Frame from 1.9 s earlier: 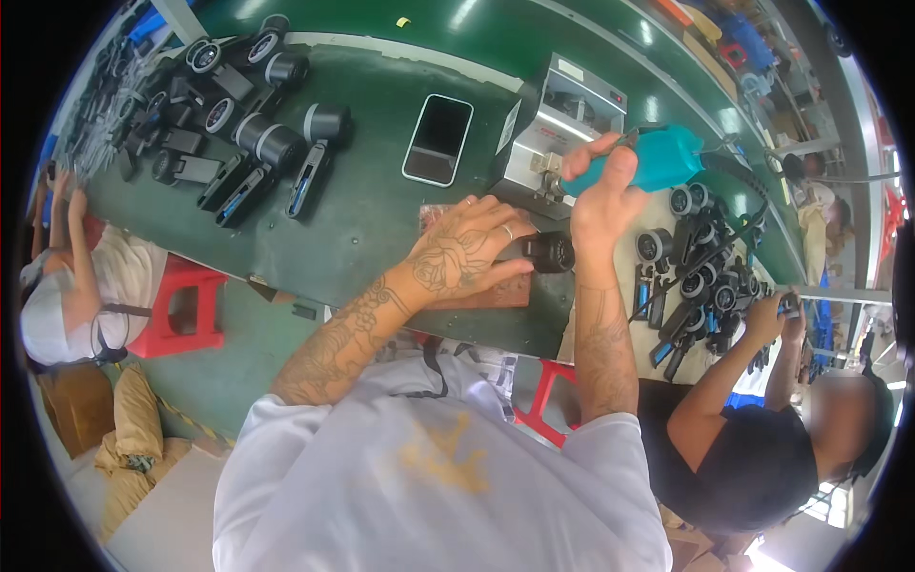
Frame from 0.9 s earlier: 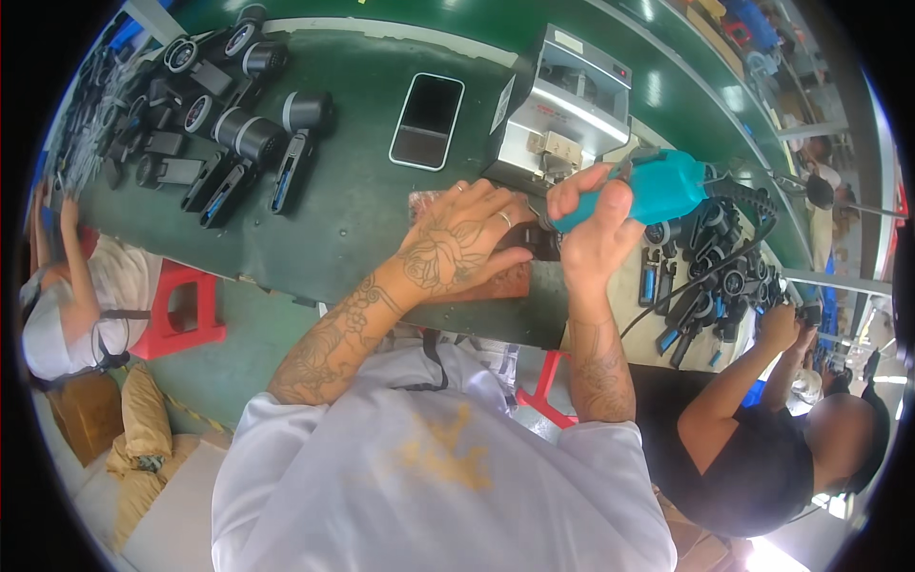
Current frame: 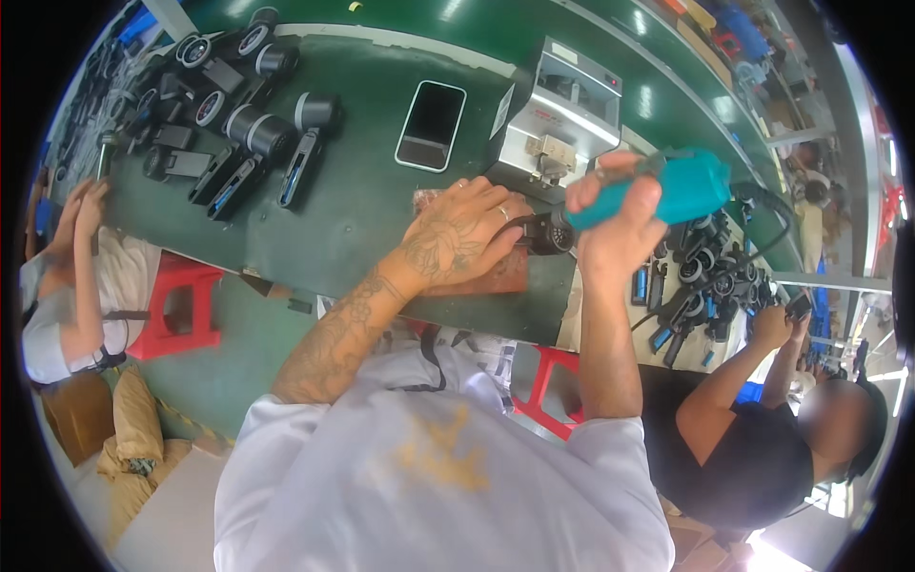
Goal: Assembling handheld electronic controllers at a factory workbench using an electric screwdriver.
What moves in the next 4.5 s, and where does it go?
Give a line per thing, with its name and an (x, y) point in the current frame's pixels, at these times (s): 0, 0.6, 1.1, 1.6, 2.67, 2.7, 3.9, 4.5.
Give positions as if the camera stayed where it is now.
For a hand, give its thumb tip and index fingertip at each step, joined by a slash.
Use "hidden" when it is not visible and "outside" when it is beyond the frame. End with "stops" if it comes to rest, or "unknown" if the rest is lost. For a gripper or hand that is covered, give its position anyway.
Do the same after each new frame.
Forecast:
teal electric screwdriver: (655, 192) (629, 220) (654, 260) (621, 318) (649, 383) (650, 380) (640, 243) (638, 241)
black handheld controller: (546, 233) (533, 236) (550, 262) hidden hidden hidden hidden hidden
black handheld controller: hidden hidden hidden hidden (699, 287) (701, 286) (534, 254) (533, 249)
left hand: (510, 233)/(522, 212) (512, 235)/(523, 218) (509, 274)/(523, 251) (215, 89)/(191, 78) (684, 296)/(681, 278) (684, 297)/(681, 277) (517, 272)/(508, 249) (518, 268)/(520, 238)
right hand: (643, 173)/(601, 160) (610, 212)/(575, 202) (678, 254)/(626, 228) (607, 322)/(580, 288) (633, 392)/(627, 352) (635, 389)/(627, 350) (640, 255)/(589, 196) (642, 257)/(587, 196)

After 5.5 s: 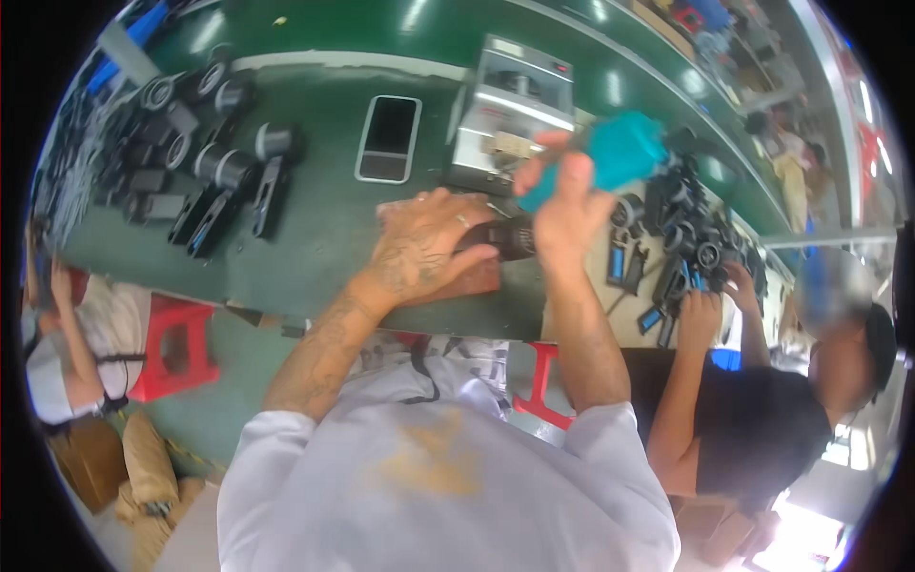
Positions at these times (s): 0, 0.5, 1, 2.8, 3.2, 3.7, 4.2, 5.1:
teal electric screwdriver: (600, 160) (577, 167) (571, 165) (585, 203) (586, 202) (635, 307) (599, 310) (638, 330)
black handheld controller: (512, 237) (501, 239) (495, 238) (494, 237) (497, 241) (477, 222) hidden hidden
black handheld controller: hidden hidden hidden hidden hidden hidden (681, 173) (663, 159)
left hand: (485, 252)/(482, 216) (482, 252)/(475, 220) (484, 251)/(474, 216) (475, 243)/(481, 220) (476, 243)/(483, 219) (432, 253)/(424, 225) (320, 95)/(310, 70) (655, 183)/(642, 163)
right hand: (567, 148)/(537, 141) (549, 166)/(524, 158) (546, 157)/(518, 162) (565, 204)/(534, 186) (565, 203)/(533, 201) (667, 322)/(604, 265) (570, 326)/(553, 286) (624, 341)/(602, 307)

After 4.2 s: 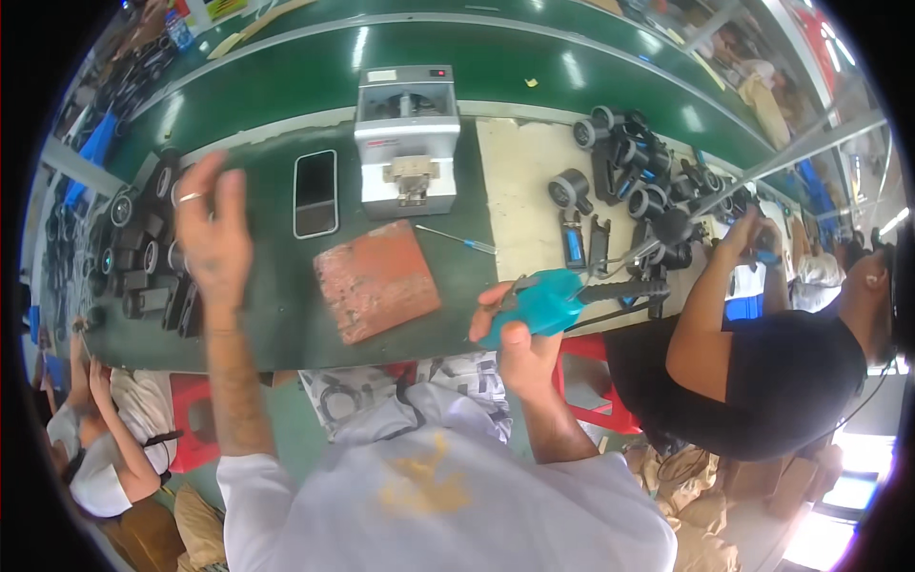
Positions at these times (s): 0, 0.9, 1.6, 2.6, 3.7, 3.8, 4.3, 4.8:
teal electric screwdriver: (539, 306) (600, 315) (556, 192) (456, 160) (449, 124) (444, 125) (478, 196) (466, 194)
black handheld controller: (592, 132) (605, 124) (434, 255) (418, 254) (423, 253) (418, 254) (417, 254) (408, 256)
left hand: (239, 177)/(227, 158) (605, 151)/(587, 135) (414, 266)/(415, 244) (420, 268)/(409, 237) (407, 262)/(408, 236) stops
right hand: (501, 331)/(491, 292) (576, 333)/(559, 300) (554, 196)/(502, 168) (422, 165)/(416, 161) (415, 123)/(413, 129) (419, 126)/(416, 136) (450, 202)/(436, 187) (437, 203)/(428, 204)

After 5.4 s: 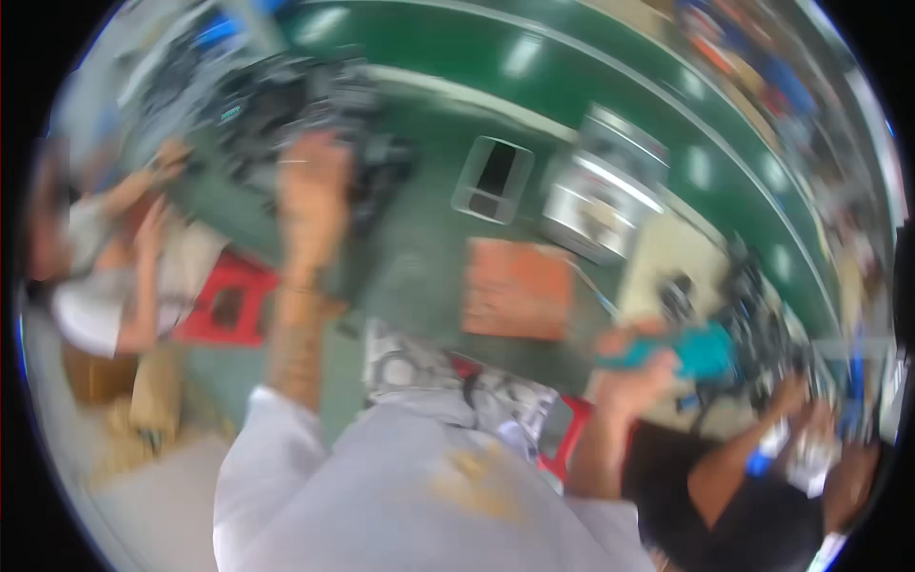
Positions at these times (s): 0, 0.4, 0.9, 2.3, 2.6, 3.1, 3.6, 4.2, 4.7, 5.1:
teal electric screwdriver: (672, 353) (637, 329) (654, 368) (703, 309) (675, 208) (668, 220) (646, 230) (674, 204) (667, 234) (657, 257)
black handheld controller: hidden (758, 259) (740, 246) (593, 295) (578, 294) (577, 274) (564, 277) (577, 279) (575, 279) (569, 279)
left hand: (341, 160)/(330, 143) (573, 208)/(584, 184) (726, 276)/(721, 250) (554, 303)/(570, 283) (550, 301)/(563, 273) (551, 290)/(560, 257) (551, 290)/(558, 260) (549, 285)/(558, 260) (548, 278)/(560, 261) (547, 278)/(558, 261)
right hand: (661, 346)/(634, 318) (611, 330)/(605, 313) (635, 368)/(642, 349) (710, 311)/(671, 272) (656, 190)/(635, 179) (647, 200)/(626, 195) (620, 216)/(607, 214) (650, 181)/(634, 178) (646, 215)/(624, 212) (634, 242)/(614, 234)

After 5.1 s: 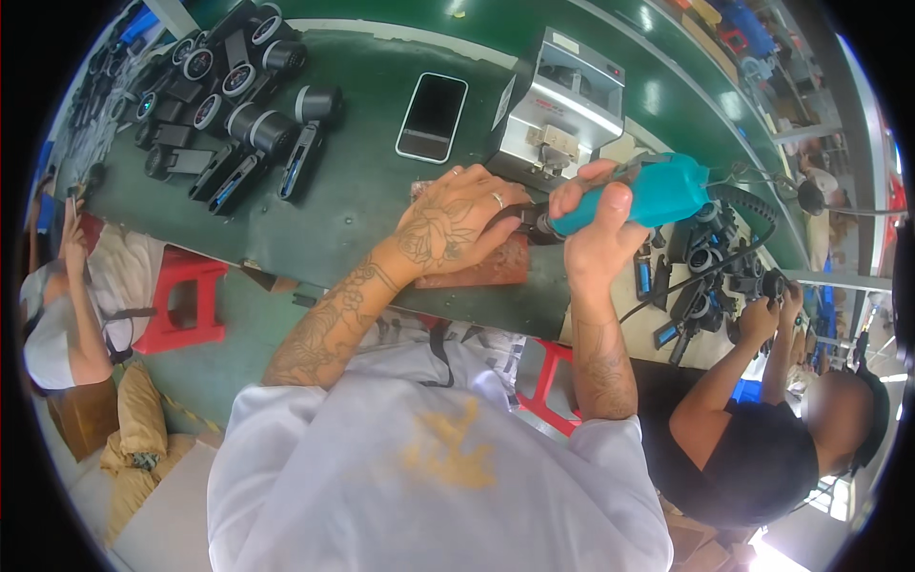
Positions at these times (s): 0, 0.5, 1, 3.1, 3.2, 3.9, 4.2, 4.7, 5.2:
teal electric screwdriver: (638, 197) (624, 196) (654, 303) (635, 129) (635, 127) (626, 168) (627, 167) (635, 129) (653, 201)
black handheld controller: (647, 224) (647, 224) (647, 224) (547, 235) (546, 235) (536, 229) (537, 226) (546, 230) (543, 232)
left hand: (509, 222)/(521, 202) (504, 223)/(512, 195) (280, 113)/(262, 89) (518, 242)/(525, 210) (518, 241)/(523, 209) (520, 240)/(520, 204) (520, 237)/(518, 200) (514, 236)/(519, 207) (495, 244)/(521, 204)
right hand: (612, 181)/(585, 171) (593, 182)/(565, 183) (636, 302)/(603, 269) (617, 111)/(590, 110) (616, 110)/(589, 109) (601, 154)/(578, 154) (602, 149)/(576, 157) (613, 105)/(588, 106) (631, 182)/(600, 174)

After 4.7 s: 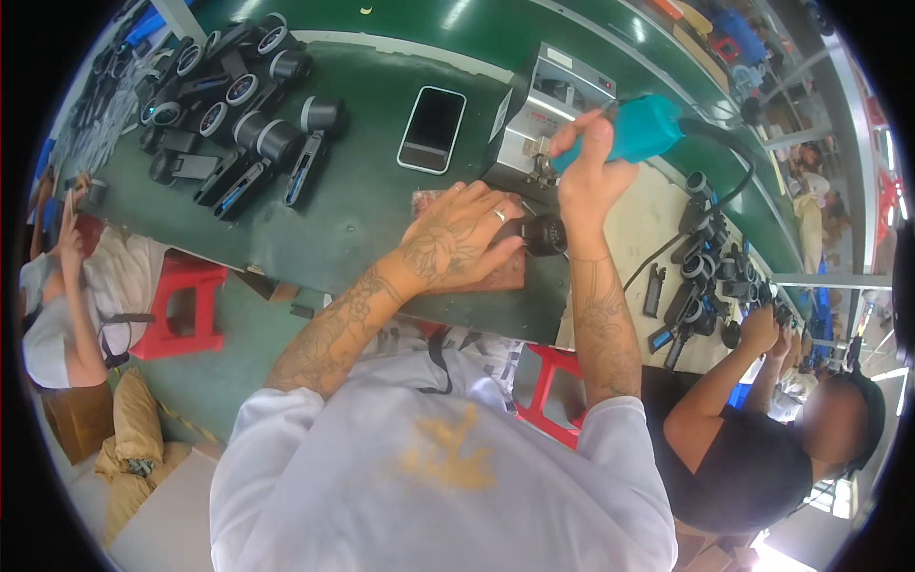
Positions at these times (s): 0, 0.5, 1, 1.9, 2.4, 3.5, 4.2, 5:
teal electric screwdriver: (623, 136) (641, 203) (623, 211) (619, 302) (606, 314) (624, 312) (683, 236) (645, 143)
black handheld controller: (698, 183) (698, 183) (698, 183) (698, 183) (698, 183) (695, 206) (556, 245) (547, 243)
left hand: (510, 242)/(515, 213) (492, 249)/(516, 211) (507, 240)/(516, 215) (273, 101)/(249, 80) (673, 227)/(670, 209) (675, 208)/(677, 191) (519, 257)/(522, 232) (523, 260)/(525, 222)
right hand: (602, 114)/(580, 116) (620, 186)/(591, 179) (602, 200)/(571, 195) (600, 307)/(569, 277) (578, 321)/(579, 298) (607, 314)/(606, 297) (690, 250)/(635, 206) (627, 125)/(598, 116)

